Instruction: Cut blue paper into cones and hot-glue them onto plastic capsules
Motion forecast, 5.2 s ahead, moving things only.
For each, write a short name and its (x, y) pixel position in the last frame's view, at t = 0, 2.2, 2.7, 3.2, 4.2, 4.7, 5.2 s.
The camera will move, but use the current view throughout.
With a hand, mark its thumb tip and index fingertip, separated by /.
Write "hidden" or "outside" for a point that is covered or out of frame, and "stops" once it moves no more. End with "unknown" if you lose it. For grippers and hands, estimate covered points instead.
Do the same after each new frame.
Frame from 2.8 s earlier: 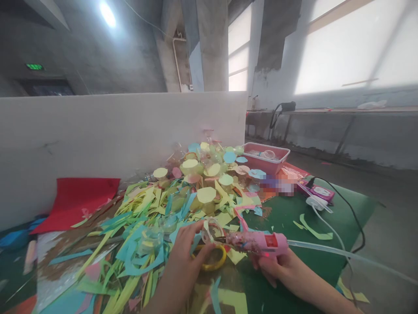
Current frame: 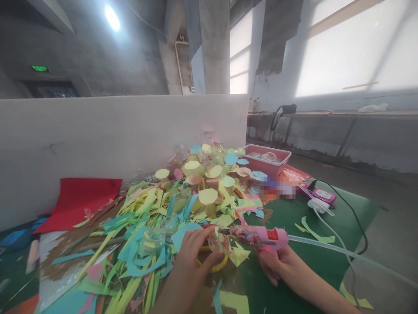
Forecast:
pink hot glue gun: (265, 236) (270, 219) (265, 230) (264, 237) stops
clear plastic capsule: (217, 242) (197, 216) (160, 199) (158, 199) (179, 207) (183, 214) (181, 219)
small blue paper piece: (184, 234) (184, 234) (184, 234) (176, 245) (200, 207) (191, 212) (185, 214)
left hand: (218, 249)/(217, 231) (194, 225)/(190, 215) (159, 205)/(156, 197) (155, 205)/(155, 198) (179, 214)/(177, 208) (189, 224)/(186, 215) (189, 224)/(186, 217)
right hand: (254, 249)/(269, 275) (269, 223)/(265, 217) (275, 232)/(268, 221) (181, 267)/(181, 244) (206, 195)/(200, 197) (197, 205)/(190, 199) (192, 218)/(183, 207)

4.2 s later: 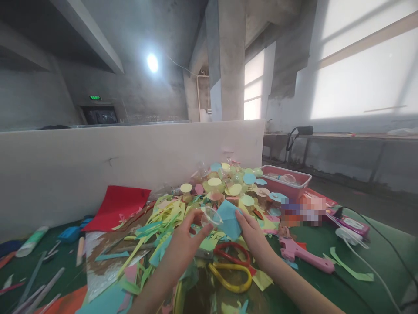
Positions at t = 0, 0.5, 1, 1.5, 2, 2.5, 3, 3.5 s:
clear plastic capsule: (210, 216) (212, 224) (209, 228) (209, 228) (209, 230) (199, 266) (203, 312) outside
small blue paper piece: (229, 219) (222, 221) (217, 223) (216, 226) (216, 226) (205, 268) (211, 312) outside
left hand: (212, 222)/(208, 217) (219, 233)/(214, 226) (218, 233)/(213, 227) (216, 232)/(213, 226) (217, 232)/(212, 227) (202, 269)/(200, 258) (210, 305)/(211, 295) (209, 309)/(206, 293)
right hand: (234, 208)/(226, 210) (228, 216)/(218, 211) (223, 227)/(212, 217) (218, 237)/(210, 218) (221, 234)/(212, 217) (236, 215)/(224, 213) (232, 220)/(222, 223) (245, 230)/(241, 232)

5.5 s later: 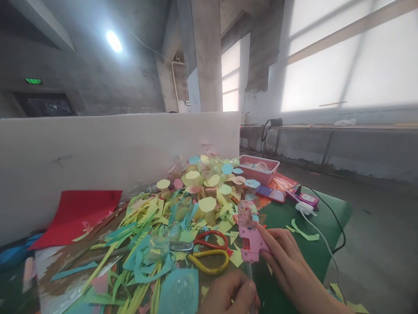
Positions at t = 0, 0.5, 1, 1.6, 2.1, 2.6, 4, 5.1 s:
pink hot glue gun: (251, 236) (248, 238) (250, 229) (258, 229) (255, 235) stops
clear plastic capsule: (182, 288) (182, 288) (182, 288) (180, 285) (180, 293) (177, 262) (160, 214) (166, 218)
small blue paper piece: (179, 292) (179, 292) (179, 292) (186, 290) (186, 296) (183, 262) (165, 211) (168, 213)
scissors with yellow and red handles: (199, 249) (199, 249) (199, 249) (199, 249) (199, 249) (199, 249) (202, 232) hidden
right hand: (265, 251)/(259, 224) (263, 253)/(255, 226) (262, 240)/(252, 222) (267, 235)/(260, 224) (247, 254)/(235, 243) (199, 219)/(194, 214) (198, 241)/(199, 243) unknown

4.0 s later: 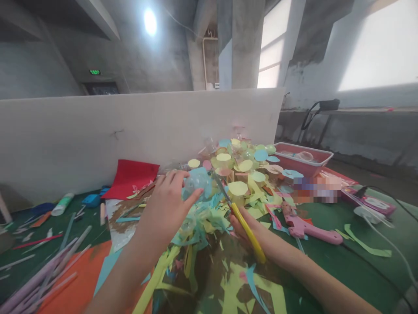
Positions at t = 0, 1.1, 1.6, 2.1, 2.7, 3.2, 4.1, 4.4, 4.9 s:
clear plastic capsule: (196, 185) (200, 190) (204, 194) (206, 192) (207, 194) (207, 193) (211, 200) stops
small blue paper piece: (201, 183) (202, 186) (208, 190) (210, 190) (211, 191) (211, 192) (215, 196) stops
left hand: (197, 189)/(189, 180) (205, 193)/(197, 185) (208, 197)/(203, 185) (211, 197)/(203, 194) (212, 199)/(207, 192) (212, 199)/(206, 192) (216, 203)/(208, 197) (214, 204)/(210, 193) (211, 206)/(212, 193)

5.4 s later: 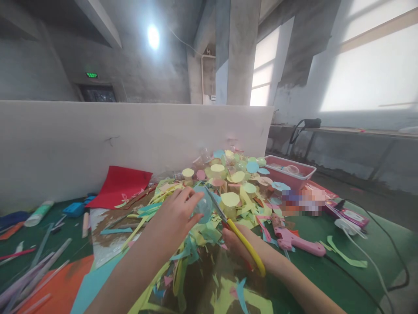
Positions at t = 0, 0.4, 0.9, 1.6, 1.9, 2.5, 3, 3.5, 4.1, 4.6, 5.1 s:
left hand: (198, 213)/(205, 200) (192, 213)/(206, 203) (193, 213)/(210, 204) (204, 210)/(212, 205) (206, 215)/(212, 208) (203, 217)/(214, 208) (205, 208)/(210, 200) (204, 215)/(212, 205) (200, 214)/(215, 206) stops
right hand: (220, 230)/(232, 244) (219, 227)/(230, 244) (220, 232)/(229, 243) (220, 225)/(227, 246) (219, 234)/(228, 244) (221, 234)/(228, 246) (220, 224)/(228, 246) (219, 230)/(224, 244) (221, 227)/(230, 246) stops

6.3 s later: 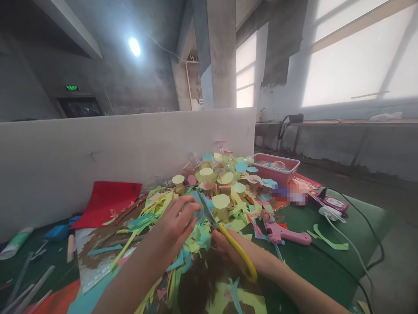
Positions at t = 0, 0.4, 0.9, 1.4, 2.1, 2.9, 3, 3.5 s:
clear plastic capsule: (195, 212) (194, 214) (199, 217) (193, 210) (192, 209) (191, 217) (188, 220) (186, 228)
small blue paper piece: (199, 206) (198, 207) (203, 209) (197, 207) (196, 204) (195, 211) (193, 213) (191, 220)
scissors with yellow and red handles: (221, 229) (222, 229) (223, 226) (222, 231) (222, 226) (219, 230) (219, 236) (219, 241)
left hand: (193, 216)/(202, 213) (194, 216)/(200, 211) (197, 222)/(206, 217) (199, 214)/(193, 198) (194, 212)/(192, 199) (195, 218)/(191, 207) (192, 222)/(190, 210) (186, 234)/(189, 221)
right hand: (211, 232)/(220, 249) (212, 235)/(224, 250) (213, 228)/(223, 250) (211, 232)/(220, 254) (212, 234)/(220, 247) (208, 233)/(224, 251) (207, 247)/(223, 257) (206, 252)/(223, 258)

